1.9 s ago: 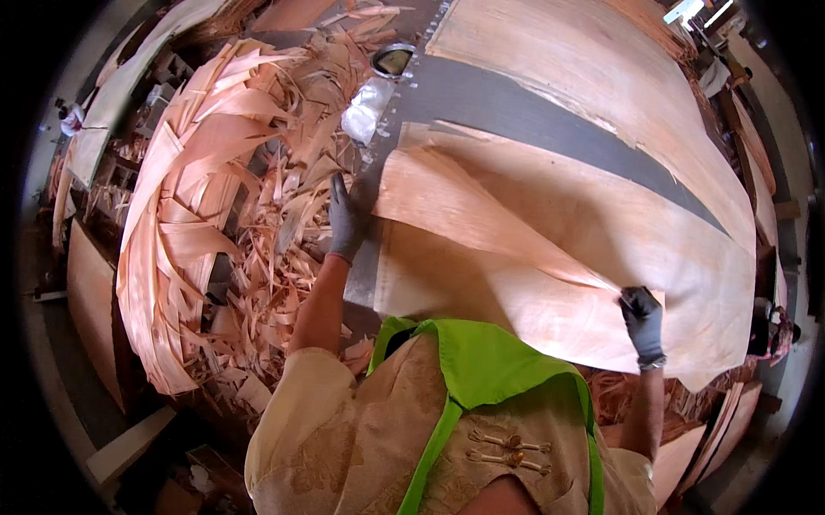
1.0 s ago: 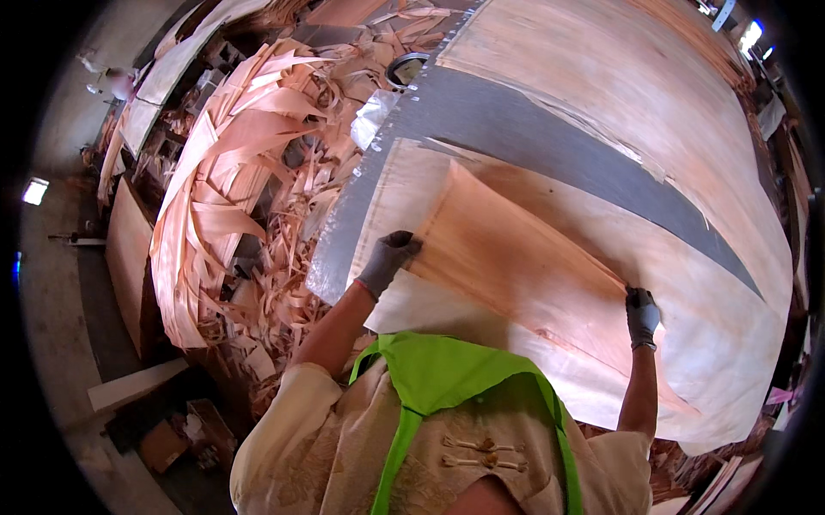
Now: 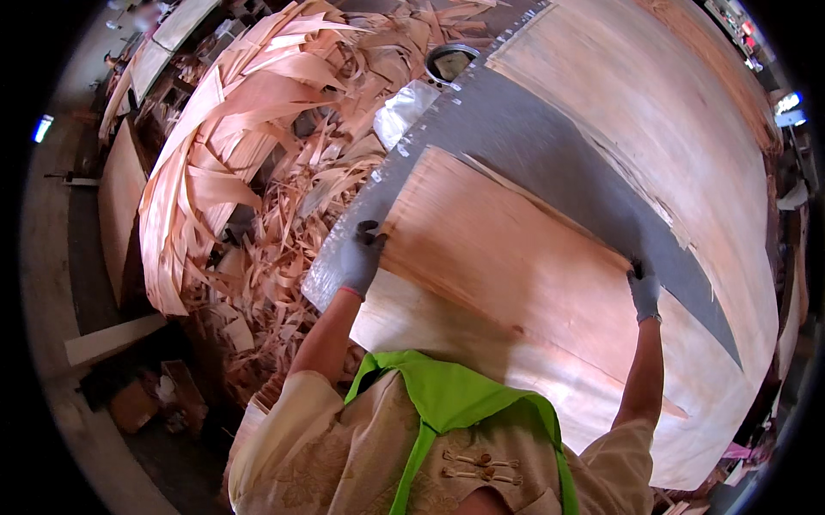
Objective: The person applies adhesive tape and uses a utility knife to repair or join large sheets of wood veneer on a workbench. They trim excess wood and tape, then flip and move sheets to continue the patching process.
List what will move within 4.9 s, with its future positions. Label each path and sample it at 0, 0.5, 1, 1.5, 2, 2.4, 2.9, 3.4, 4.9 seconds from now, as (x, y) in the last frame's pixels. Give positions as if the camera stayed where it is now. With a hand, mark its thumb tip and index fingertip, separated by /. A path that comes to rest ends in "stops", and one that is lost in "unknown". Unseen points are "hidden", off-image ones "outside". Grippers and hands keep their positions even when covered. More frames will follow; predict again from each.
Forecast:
reddish veneer piece: (505, 260) (508, 260) (507, 258) (526, 255) (509, 272) (518, 269) (529, 265) (537, 267) (519, 335)
utility knife: (635, 268) (629, 259) (630, 259) (454, 204) (443, 192) (475, 197) (589, 195) (534, 336) hidden
left hand: (385, 236)/(375, 226) (387, 229)/(375, 214) (388, 227)/(378, 205) (412, 211)/(415, 195) (414, 210)/(412, 191) (435, 211)/(440, 185) (436, 211)/(441, 186) (431, 202)/(437, 180) (562, 99)/(585, 77)
right hand: (628, 272)/(635, 256) (623, 265)/(630, 253) (626, 267)/(636, 252) (463, 213)/(466, 211) (452, 193)/(456, 196) (490, 200)/(492, 201) (595, 202)/(599, 202) (543, 339)/(549, 325) unknown

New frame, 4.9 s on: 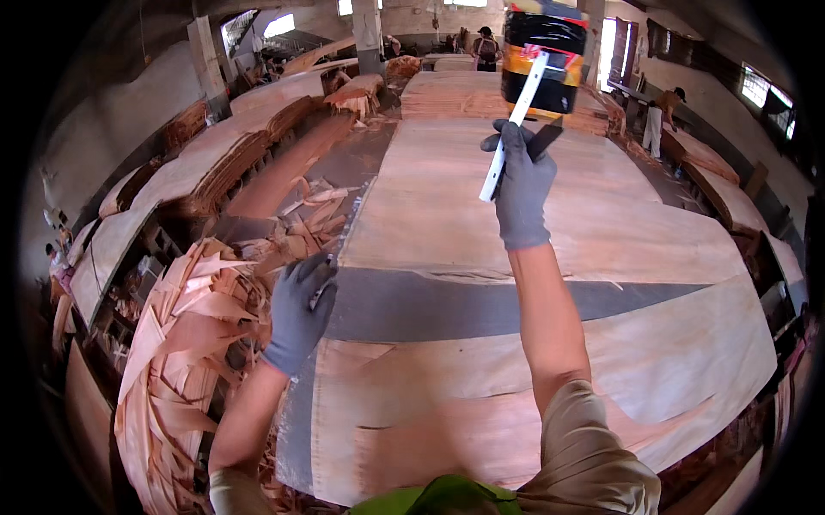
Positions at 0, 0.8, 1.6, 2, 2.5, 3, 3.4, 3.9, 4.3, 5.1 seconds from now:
reddish veneer piece: (470, 438) (470, 438) (470, 438) (470, 438) (470, 438) (470, 438) (470, 438) (470, 438) (470, 438) (522, 459)
utility knife: (544, 139) (512, 322) (359, 375) (364, 399) (410, 352) (399, 373) (414, 341) (445, 376) outside outside
strip of white tape: (512, 129) (474, 361) (346, 377) (347, 399) (390, 356) hidden hidden hidden hidden hidden
left hand: (332, 285)/(336, 266) (458, 294)/(441, 256) (331, 383)/(338, 370) (331, 382)/(338, 370) (367, 366)/(368, 347) (382, 366)/(382, 357) (364, 356)/(359, 348) (356, 370)/(355, 359) (371, 377)/(361, 355) (427, 441)/(432, 434)
right hand: (507, 127)/(496, 128) (472, 337)/(471, 334) (345, 375)/(351, 383) (354, 402)/(360, 410) (397, 356)/(401, 359) (387, 359)/(389, 363) (402, 338)/(400, 337) (437, 386)/(447, 383) outside outside

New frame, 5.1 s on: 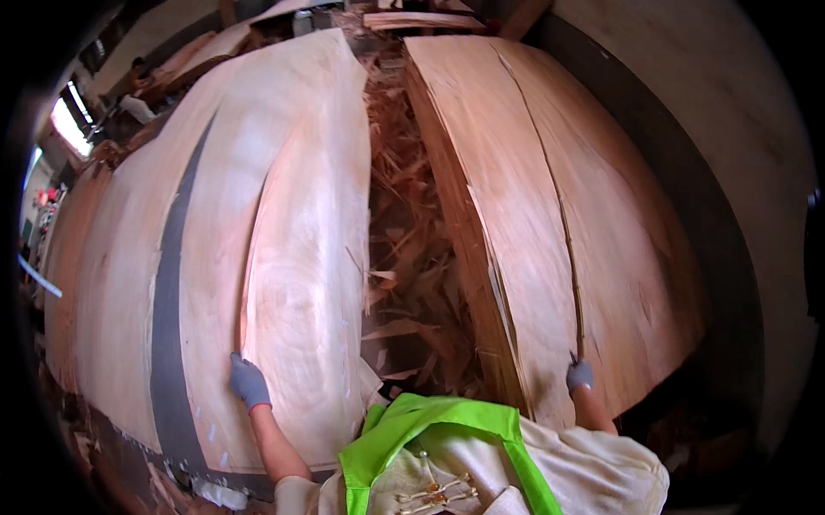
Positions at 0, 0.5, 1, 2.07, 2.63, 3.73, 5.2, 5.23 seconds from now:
reddish veneer piece: (277, 277) (202, 396) hidden outside outside hidden hidden hidden
large pale veneer sheet: (284, 238) (284, 238) (284, 238) (284, 238) (228, 359) (233, 314) (276, 306) (289, 297)
utility knife: (574, 360) hidden hidden (348, 456) (383, 487) hidden hidden hidden
long bamboo stick: (561, 206) (538, 257) (500, 326) (223, 439) (234, 382) (234, 337) (312, 496) (312, 495)
left hand: (247, 362)/(241, 358) (213, 486)/(200, 480) unknown
right hand: (571, 362)/(576, 360) (573, 357)/(581, 353) (539, 372)/(543, 363) (332, 445)/(339, 451) (370, 478)/(371, 481) (322, 467)/(326, 460) (310, 475)/(306, 462) (309, 474)/(304, 460)

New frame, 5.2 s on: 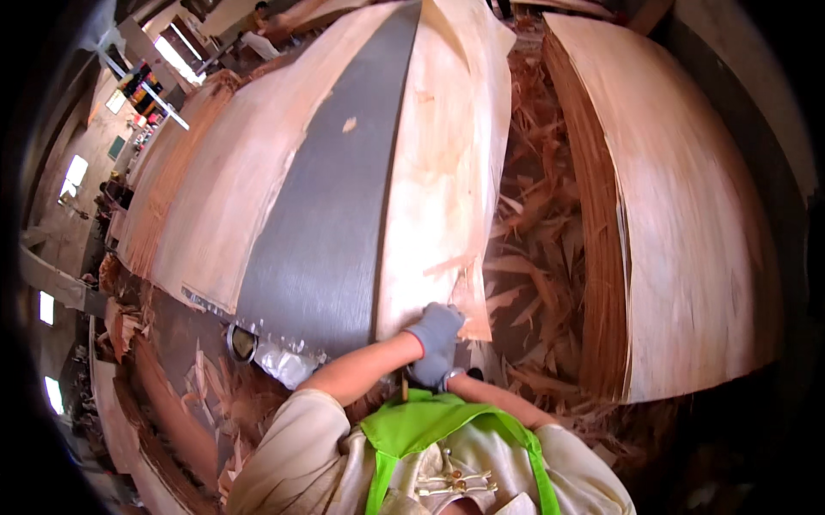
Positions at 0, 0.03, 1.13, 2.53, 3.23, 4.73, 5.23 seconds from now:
large pale veneer sheet: (445, 174) (464, 166) (442, 210) (453, 207) (439, 167) (694, 235) (718, 222)
utility knife: hidden hidden (503, 365) (487, 353) (440, 297) (749, 359) (780, 346)
long bamboo stick: (405, 384) (409, 379) (407, 365) (407, 365) (386, 354) (704, 445) (752, 412)
left hand: (463, 328)/(465, 315) (465, 329)/(466, 314) (427, 299)/(434, 295) (475, 263)/(486, 248) (399, 370)/(387, 362) (544, 351)/(548, 347) (552, 326)/(562, 313)
right hand: (407, 363)/(407, 349) (409, 360)/(409, 344) (502, 373)/(504, 365) (472, 354)/(469, 358) (434, 303)/(436, 301) (744, 358)/(736, 345) (775, 342)/(768, 342)

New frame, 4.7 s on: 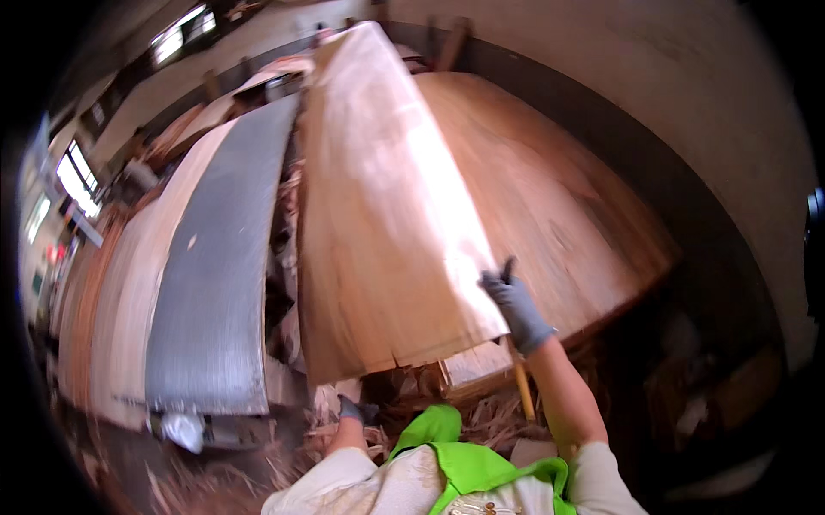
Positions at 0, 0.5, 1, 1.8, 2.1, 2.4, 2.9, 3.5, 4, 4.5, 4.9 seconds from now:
large pale veneer sheet: (387, 219) (448, 198) (490, 192) (491, 220) (489, 235) (476, 228) (495, 230) (485, 231) (491, 256) (500, 280) (528, 296)
utility knife: (508, 270) (612, 232) (653, 210) (661, 222) hidden hidden hidden hidden hidden hidden (659, 266)
long bamboo stick: (521, 380) (629, 311) (675, 272) hidden hidden hidden hidden (676, 280) (674, 284) stops
left hand: (349, 373)/(359, 371) (368, 356)/(376, 343) (453, 323)/(463, 317) (534, 306)/(521, 308) (461, 360)/(460, 354) (423, 374)/(418, 371) (443, 372)/(431, 375) (422, 382)/(416, 383) (432, 376)/(428, 376) (435, 390)/(429, 394) (419, 403)/(430, 408)
right hand: (482, 273)/(482, 271) (599, 234)/(594, 241) (642, 213)/(641, 220) (656, 224)/(654, 219) (658, 221)/(656, 214) (650, 218)/(650, 212) (660, 229)/(661, 224) (651, 241)/(652, 238) (654, 239)/(657, 233) (650, 259)/(650, 252) (653, 272)/(653, 266)

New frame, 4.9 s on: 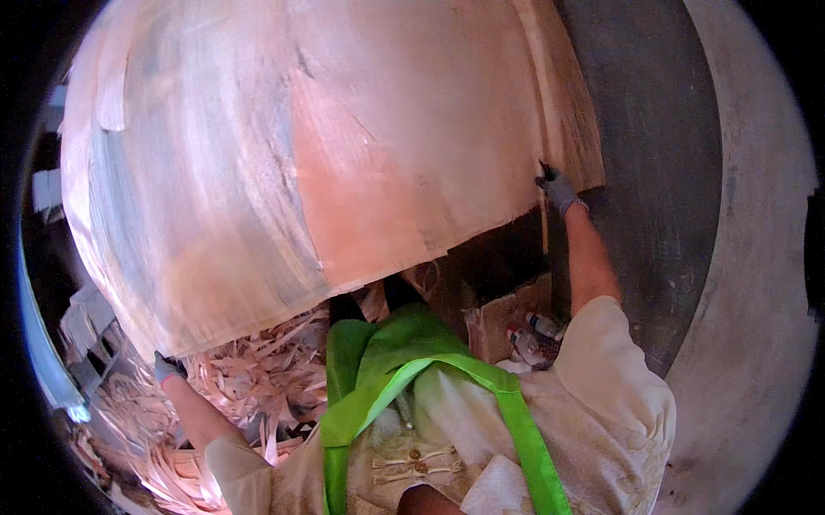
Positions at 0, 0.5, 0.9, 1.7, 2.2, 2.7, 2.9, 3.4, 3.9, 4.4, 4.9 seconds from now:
large pale veneer sheet: (316, 129) (293, 154) (280, 89) (297, 8) (252, 47) (252, 47) (252, 47) (247, 73) (262, 59) (267, 51) (244, 66)
utility knife: (547, 171) (534, 172) (526, 208) hidden hidden (357, 234) (347, 253) (348, 284) (360, 288) (349, 293) (337, 279)
long bamboo stick: (544, 221) (535, 223) (555, 153) outside outside (203, 8) (206, 15) (227, 15) (249, 7) (230, 9) (214, 8)
left hand: (155, 354)/(165, 358) (154, 366)/(161, 361) (288, 279)/(252, 258) (364, 266)/(353, 232) (368, 257)/(358, 226) (138, 293)/(119, 288) (105, 269)/(87, 274) (71, 231)/(78, 222) (96, 230)/(97, 232) (119, 219)/(104, 205) (136, 327)/(129, 322)
right hand: (529, 175)/(536, 161) (524, 177)/(526, 161) (523, 205)/(538, 193) (556, 260)/(555, 261) (529, 242)/(523, 240) (348, 230)/(355, 246) (328, 251)/(333, 261) (333, 287)/(337, 292) (339, 286)/(343, 289) (334, 292)/(336, 295) (319, 279)/(327, 281)

